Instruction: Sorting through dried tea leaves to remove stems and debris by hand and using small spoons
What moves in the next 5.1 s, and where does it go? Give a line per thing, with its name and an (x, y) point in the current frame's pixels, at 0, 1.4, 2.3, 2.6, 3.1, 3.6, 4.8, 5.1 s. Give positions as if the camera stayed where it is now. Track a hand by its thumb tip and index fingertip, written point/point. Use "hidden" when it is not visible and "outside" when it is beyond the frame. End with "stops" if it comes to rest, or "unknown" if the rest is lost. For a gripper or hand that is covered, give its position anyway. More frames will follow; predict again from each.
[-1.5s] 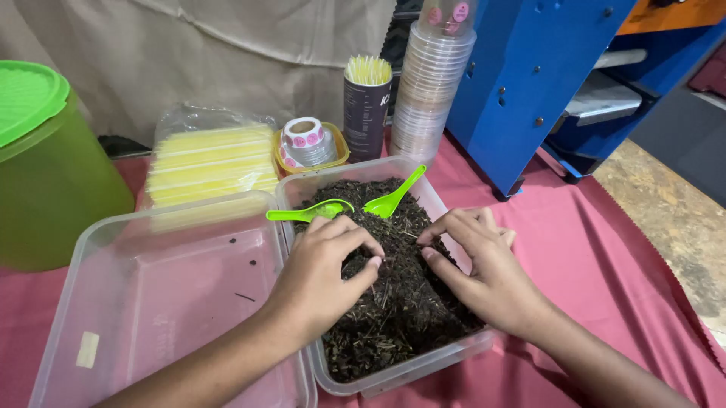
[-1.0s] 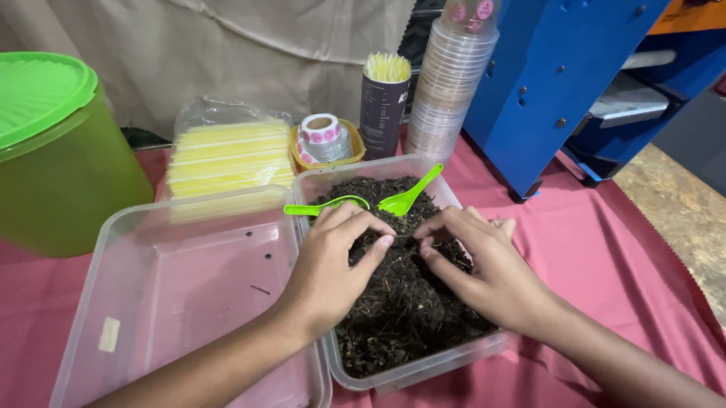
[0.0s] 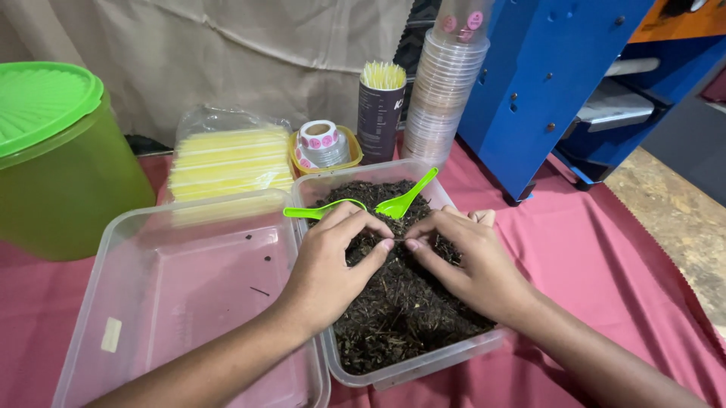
dark straight tea stem: (399, 239) (401, 239) (403, 242) (402, 236) (398, 229) (394, 224) (390, 219) (390, 217)
left hand: (389, 244)/(391, 236) (390, 242)/(391, 234) (395, 244)/(394, 238) (392, 238)/(390, 233) (387, 232)/(384, 228) (385, 230)/(380, 225) (382, 228)/(383, 228) (380, 225)/(383, 227)
right hand: (411, 249)/(406, 240) (411, 248)/(411, 240) (413, 252)/(410, 243) (416, 244)/(413, 235) (418, 238)/(412, 230) (415, 242)/(407, 222) (412, 247)/(404, 215) (415, 249)/(404, 216)

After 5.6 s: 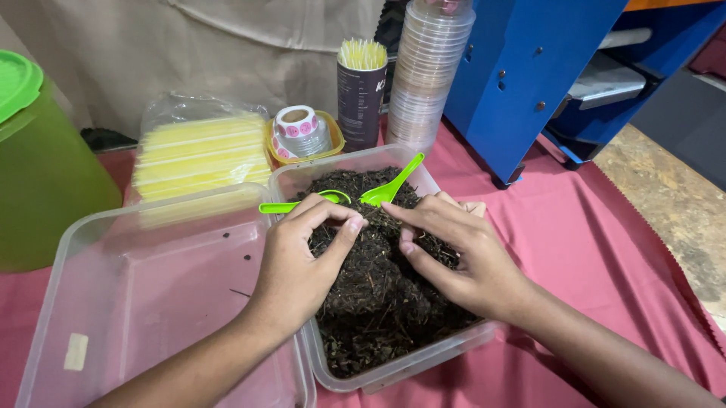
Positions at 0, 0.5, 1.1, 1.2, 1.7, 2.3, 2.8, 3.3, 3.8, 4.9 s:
dark straight tea stem: (372, 214) (369, 215) (369, 215) (370, 215) (367, 211) (362, 205) (224, 286) (192, 316) (166, 334) (162, 349)
left hand: (357, 219)/(363, 224) (355, 218)/(365, 228) (356, 218)/(360, 223) (357, 219)/(361, 222) (358, 216)/(358, 216) (355, 207)/(353, 213) (218, 293)/(218, 296) (191, 315)/(182, 324) (164, 339)/(153, 341) (153, 341)/(153, 325)
right hand: (400, 249)/(386, 213) (399, 248)/(383, 215) (402, 244)/(386, 215) (400, 244)/(383, 215) (399, 247)/(382, 212) (397, 247)/(377, 213) (391, 258)/(367, 238) (253, 322)/(249, 298) (193, 322)/(204, 311) (234, 293)/(237, 286)

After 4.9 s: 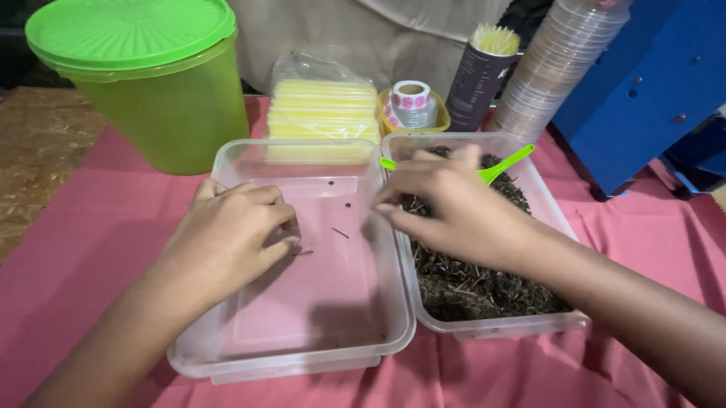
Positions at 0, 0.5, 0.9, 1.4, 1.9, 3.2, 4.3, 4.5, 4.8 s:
dark straight tea stem: (302, 253) hidden hidden hidden hidden (339, 241) stops
left hand: (289, 247)/(289, 234) (433, 258)/(422, 246) (452, 234)/(443, 226) (449, 246)/(444, 251) (449, 247)/(450, 249) (498, 209)/(496, 202) (496, 210)/(495, 207) (495, 214)/(495, 211) (495, 217)/(498, 207)
right hand: (383, 217)/(380, 214) (501, 242)/(491, 235) (529, 226)/(518, 224) (530, 223)/(519, 220) (531, 224)/(522, 220) (526, 212)/(522, 210) (522, 216)/(519, 207) (525, 212)/(521, 205) (527, 210)/(522, 205)

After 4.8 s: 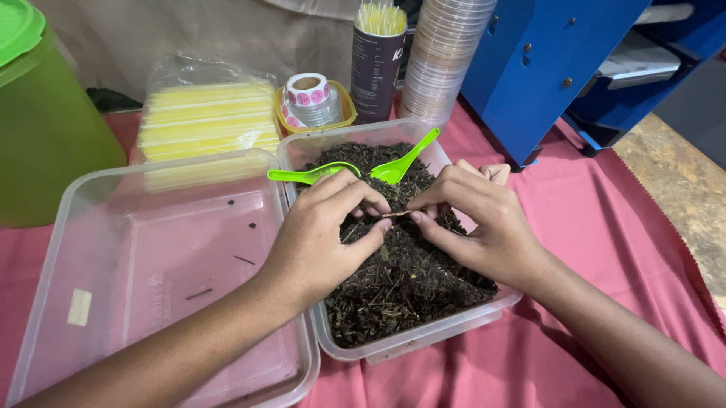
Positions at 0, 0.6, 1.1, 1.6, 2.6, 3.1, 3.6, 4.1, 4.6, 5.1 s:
curved light brown tea stem: (396, 213) (400, 218) (398, 220) (398, 222) (396, 225) (396, 227) (397, 223) (396, 212) (388, 199) (375, 199)
left hand: (386, 224)/(386, 214) (395, 234)/(392, 228) (391, 225)/(391, 222) (391, 226)/(395, 218) (398, 239)/(389, 230) (393, 236)/(386, 228) (392, 227)/(396, 220) (390, 219)/(390, 210) (376, 203)/(381, 199) (369, 202)/(363, 199)
right hand: (413, 214)/(408, 209) (409, 221)/(399, 207) (406, 231)/(401, 211) (403, 231)/(401, 217) (406, 232)/(398, 216) (404, 233)/(400, 223) (405, 227)/(404, 220) (412, 217)/(404, 211) (431, 158)/(424, 145) (422, 146)/(431, 144)

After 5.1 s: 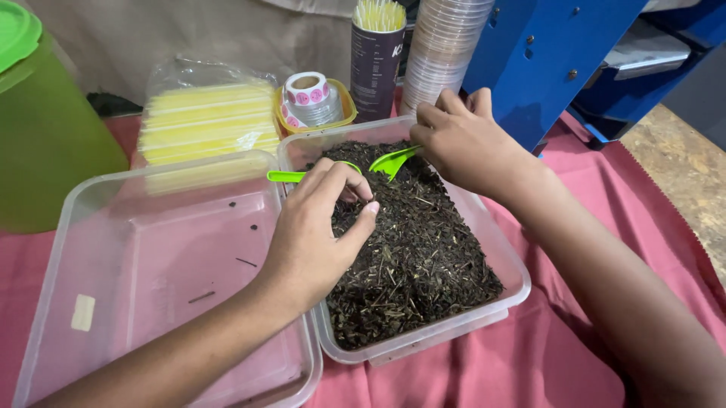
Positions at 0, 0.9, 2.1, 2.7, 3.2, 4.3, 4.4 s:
green plastic spoon: (400, 156) (435, 179) (436, 197) (447, 224) (444, 189) (458, 189) (446, 191)
curved light brown tea stem: (375, 202) (391, 207) (377, 193) (382, 194) (390, 197) (354, 228) (320, 242)
left hand: (370, 205)/(364, 202) (377, 219)/(380, 215) (362, 192)/(364, 211) (370, 196)/(369, 205) (381, 205)/(373, 209) (334, 234)/(334, 226) (299, 252)/(297, 249)
right hand: (424, 145)/(433, 143) (471, 158)/(480, 175) (453, 186)/(483, 199) (461, 200)/(501, 220) (482, 149)/(503, 189) (477, 179)/(498, 190) (452, 200)/(478, 194)

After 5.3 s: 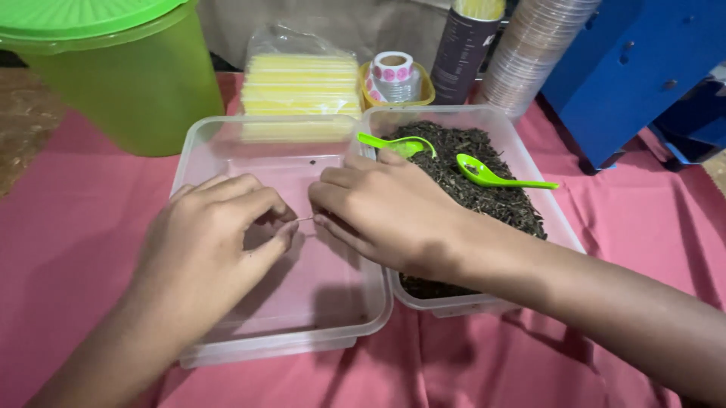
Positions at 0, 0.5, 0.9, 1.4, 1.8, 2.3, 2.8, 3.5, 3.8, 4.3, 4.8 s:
curved light brown tea stem: (303, 219) (271, 246) (273, 245) (285, 240) (290, 239) (296, 239) (302, 238) stops
short tan tea stem: (449, 247) (449, 247) (449, 247) (449, 247) (449, 247) (449, 247) (449, 247) (447, 236) (453, 215) (511, 190) (515, 191)
left hand: (286, 231)/(277, 229) (257, 248)/(243, 246) (266, 255)/(246, 252) (272, 236)/(271, 237) (365, 240)/(360, 230) (447, 225)/(433, 225) (423, 248)/(429, 240) (433, 233)/(419, 228) (430, 216)/(425, 211) (496, 201)/(496, 194) (488, 196)/(490, 201)
right hand: (316, 217)/(332, 212) (276, 238)/(294, 238) (283, 234)/(300, 236) (345, 199)/(352, 192) (556, 151)/(563, 127) (555, 172)/(560, 172) (533, 187)/(546, 177) (455, 247)/(472, 221) (452, 228)/(463, 225) (506, 205)/(504, 194) (512, 206)/(512, 192)

